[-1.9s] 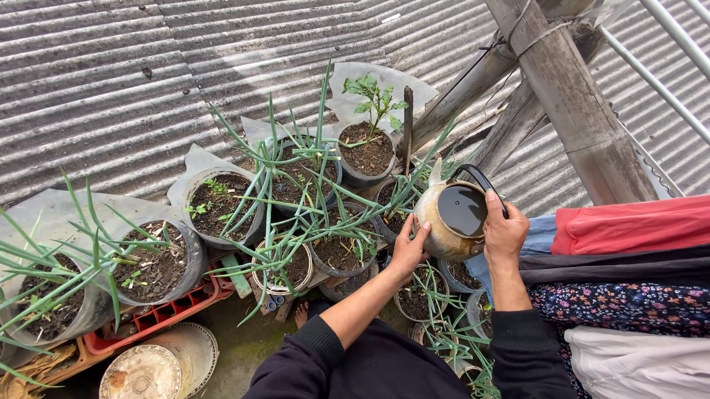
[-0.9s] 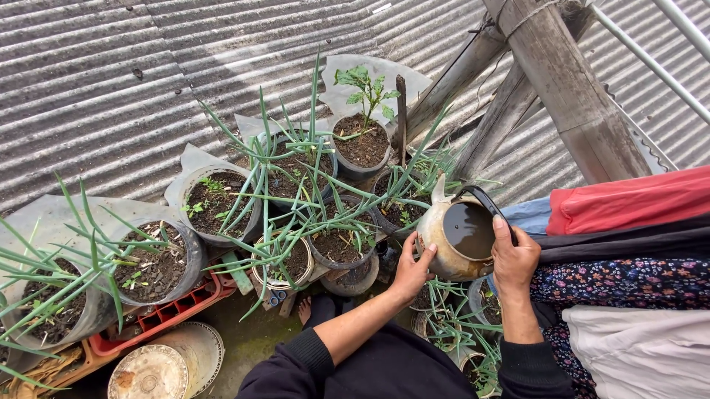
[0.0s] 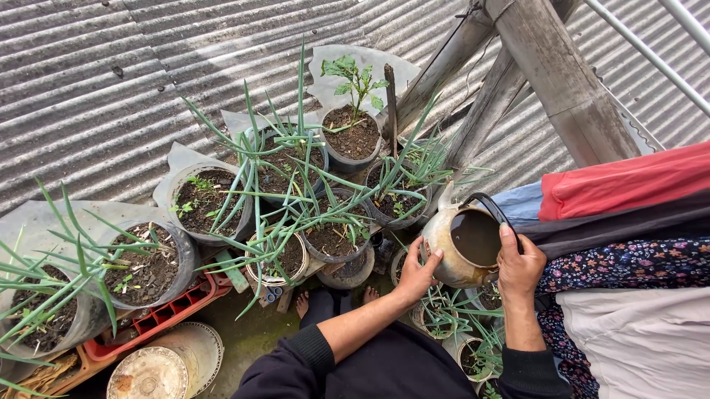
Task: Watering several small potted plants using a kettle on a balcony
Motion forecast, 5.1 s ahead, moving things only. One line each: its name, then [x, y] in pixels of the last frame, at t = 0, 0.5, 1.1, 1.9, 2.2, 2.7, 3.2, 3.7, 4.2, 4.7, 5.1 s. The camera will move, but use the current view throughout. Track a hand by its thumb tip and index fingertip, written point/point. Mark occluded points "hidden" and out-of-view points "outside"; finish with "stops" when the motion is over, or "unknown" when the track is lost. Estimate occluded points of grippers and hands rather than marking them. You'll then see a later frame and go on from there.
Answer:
stained metal kettle with black handle: [466, 244] [474, 250] [472, 256] [483, 232] [481, 230] [475, 235] [473, 220] [464, 212] [464, 201] [461, 201] [468, 213]
left hand: [443, 250]/[422, 235] [450, 254]/[430, 238] [451, 263]/[428, 246] [463, 232]/[443, 218] [460, 230]/[442, 217] [453, 236]/[434, 223] [452, 219]/[432, 208] [444, 215]/[424, 205] [445, 204]/[425, 194] [441, 206]/[421, 196] [449, 220]/[424, 205]
right hand: [506, 226]/[502, 253] [516, 236]/[509, 262] [512, 244]/[507, 271] [526, 213]/[515, 232] [524, 213]/[513, 232] [516, 217]/[506, 240] [514, 197]/[506, 219] [501, 189]/[497, 212] [501, 177]/[496, 201] [496, 178]/[493, 203] [510, 195]/[506, 222]

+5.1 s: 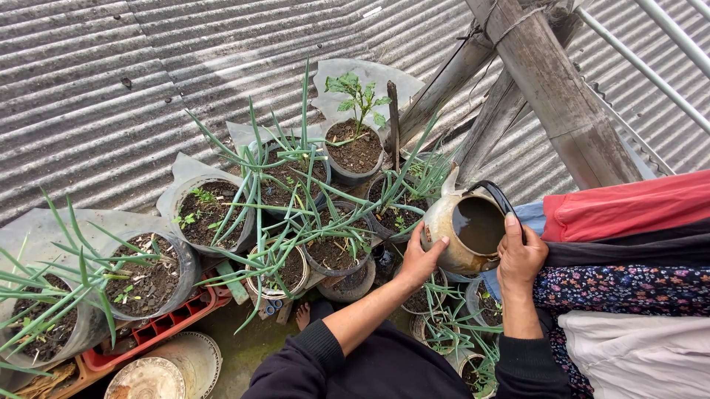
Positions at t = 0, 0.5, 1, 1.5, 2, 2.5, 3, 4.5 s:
stained metal kettle with black handle: [468, 232] [461, 250] [457, 259] [419, 285] [397, 298] [416, 298] [390, 309] [377, 334]
left hand: [450, 239]/[425, 222] [446, 253]/[419, 237] [437, 258]/[410, 242] [400, 287]/[373, 265] [378, 305]/[351, 287] [398, 302]/[371, 282] [373, 318]/[347, 294] [358, 342]/[334, 316]
right hand: [511, 215]/[507, 242] [500, 231]/[498, 257] [502, 244]/[499, 276] [460, 263]/[463, 300] [428, 266]/[439, 299] [448, 265]/[456, 300] [423, 276]/[432, 311] [404, 311]/[411, 346]

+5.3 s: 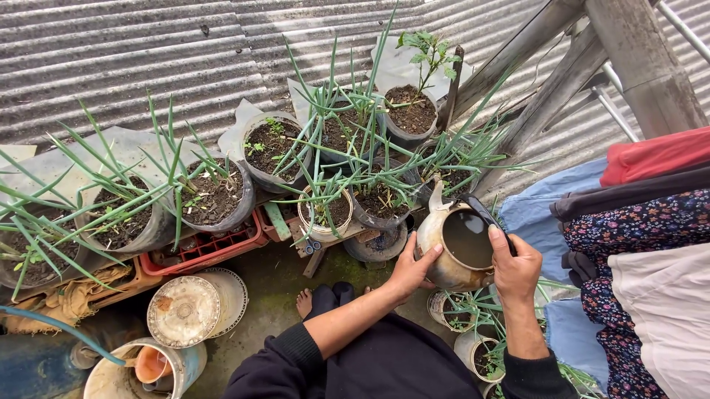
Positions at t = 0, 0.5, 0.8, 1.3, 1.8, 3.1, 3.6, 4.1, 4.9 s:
stained metal kettle with black handle: [459, 246] [439, 246] [434, 248] [455, 246] [466, 240] [477, 226] [472, 234] [447, 224] [465, 218]
left hand: [446, 244]/[415, 232] [423, 246]/[394, 235] [419, 248]/[388, 237] [442, 243]/[413, 230] [455, 238]/[424, 226] [467, 226]/[436, 211] [462, 233]/[430, 221] [435, 221]/[405, 213] [453, 214]/[422, 206]
right hand: [493, 229]/[493, 261] [469, 229]/[472, 257] [466, 233]/[470, 260] [488, 229]/[491, 259] [502, 224]/[502, 255] [519, 215]/[516, 245] [509, 218]/[509, 249] [479, 205]/[483, 232] [499, 198]/[498, 227]

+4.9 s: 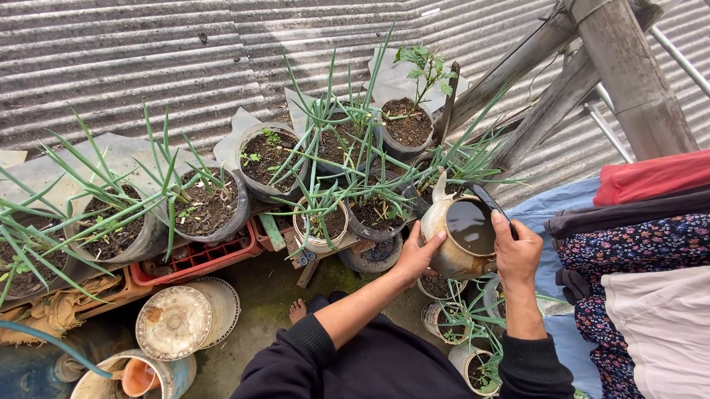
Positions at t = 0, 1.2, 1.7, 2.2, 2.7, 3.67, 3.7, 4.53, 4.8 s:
stained metal kettle with black handle: [461, 234] [469, 249] [469, 245] [460, 232] [447, 229] [435, 221] [435, 221] [458, 229] [459, 232]
left hand: [450, 230]/[419, 221] [458, 245]/[426, 232] [456, 241]/[426, 229] [448, 228]/[419, 219] [435, 225]/[405, 218] [422, 215]/[394, 212] [422, 215]/[394, 211] [447, 225]/[417, 213] [449, 231]/[419, 218]
right hand: [495, 215]/[494, 244] [503, 232]/[501, 262] [503, 226]/[501, 255] [491, 209]/[494, 237] [476, 204]/[481, 232] [462, 190]/[468, 217] [461, 190]/[468, 217] [497, 208]/[497, 236] [498, 213]/[498, 241]

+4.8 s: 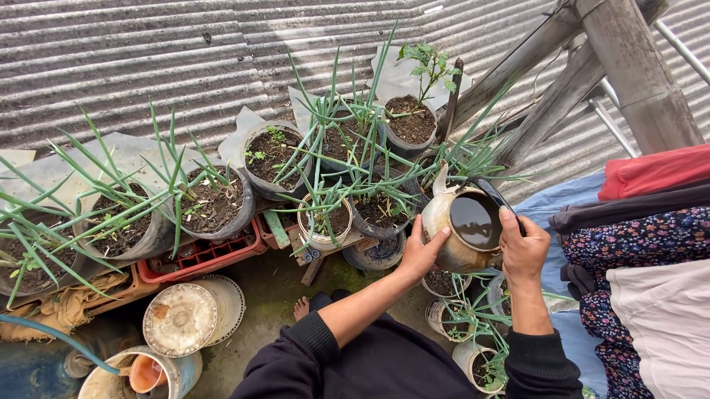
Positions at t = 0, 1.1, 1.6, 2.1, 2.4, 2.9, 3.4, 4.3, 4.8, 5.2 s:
stained metal kettle with black handle: [464, 228] [459, 226] [469, 232] [462, 221] [464, 219] [467, 237] [447, 246] [436, 225] [443, 228] [457, 242]
left hand: [455, 227]/[424, 215] [447, 223]/[418, 212] [461, 227]/[428, 216] [453, 215]/[423, 207] [454, 210]/[424, 201] [457, 232]/[427, 218] [437, 247]/[404, 233] [425, 222]/[396, 210] [433, 227]/[404, 212] [448, 241]/[413, 224]
right hand: [503, 209]/[504, 237] [492, 201]/[495, 229] [508, 205]/[509, 234] [496, 189]/[497, 215] [501, 190]/[500, 216] [505, 217]/[504, 247] [477, 228]/[481, 257] [462, 201]/[467, 228] [474, 215]/[476, 242] [491, 227]/[490, 257]

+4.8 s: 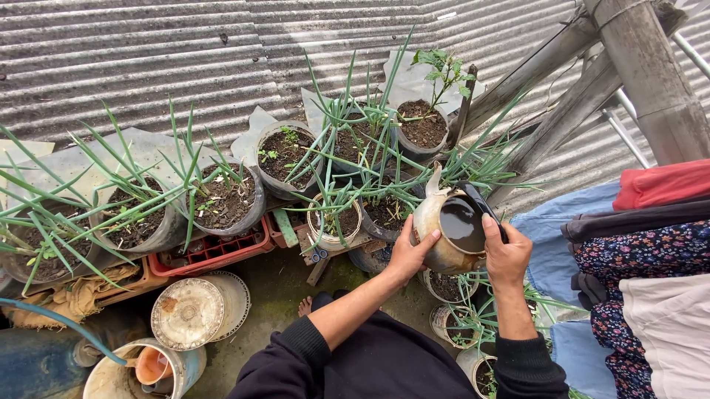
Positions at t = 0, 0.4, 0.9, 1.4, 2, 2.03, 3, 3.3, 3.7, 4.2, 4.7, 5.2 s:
stained metal kettle with black handle: [454, 231] [467, 245] [482, 243] [466, 226] [473, 238] [473, 238] [465, 247] [448, 251] [437, 251] [455, 256] [432, 255] [396, 254]
left hand: [444, 228]/[414, 213] [458, 243]/[423, 226] [476, 240]/[440, 223] [463, 224]/[426, 209] [468, 238]/[434, 219] [468, 238]/[434, 219] [461, 248]/[426, 228] [443, 253]/[408, 233] [431, 256]/[397, 237] [449, 264]/[414, 238] [428, 267]/[389, 241] [390, 264]/[356, 249]
right hand: [485, 218]/[486, 246] [502, 231]/[501, 261] [515, 218]/[514, 246] [497, 199]/[499, 228] [506, 219]/[506, 248] [506, 219]/[506, 247] [497, 230]/[498, 258] [476, 232]/[478, 257] [464, 232]/[467, 257] [491, 246]/[491, 273] [463, 237]/[470, 265] [414, 230]/[427, 252]

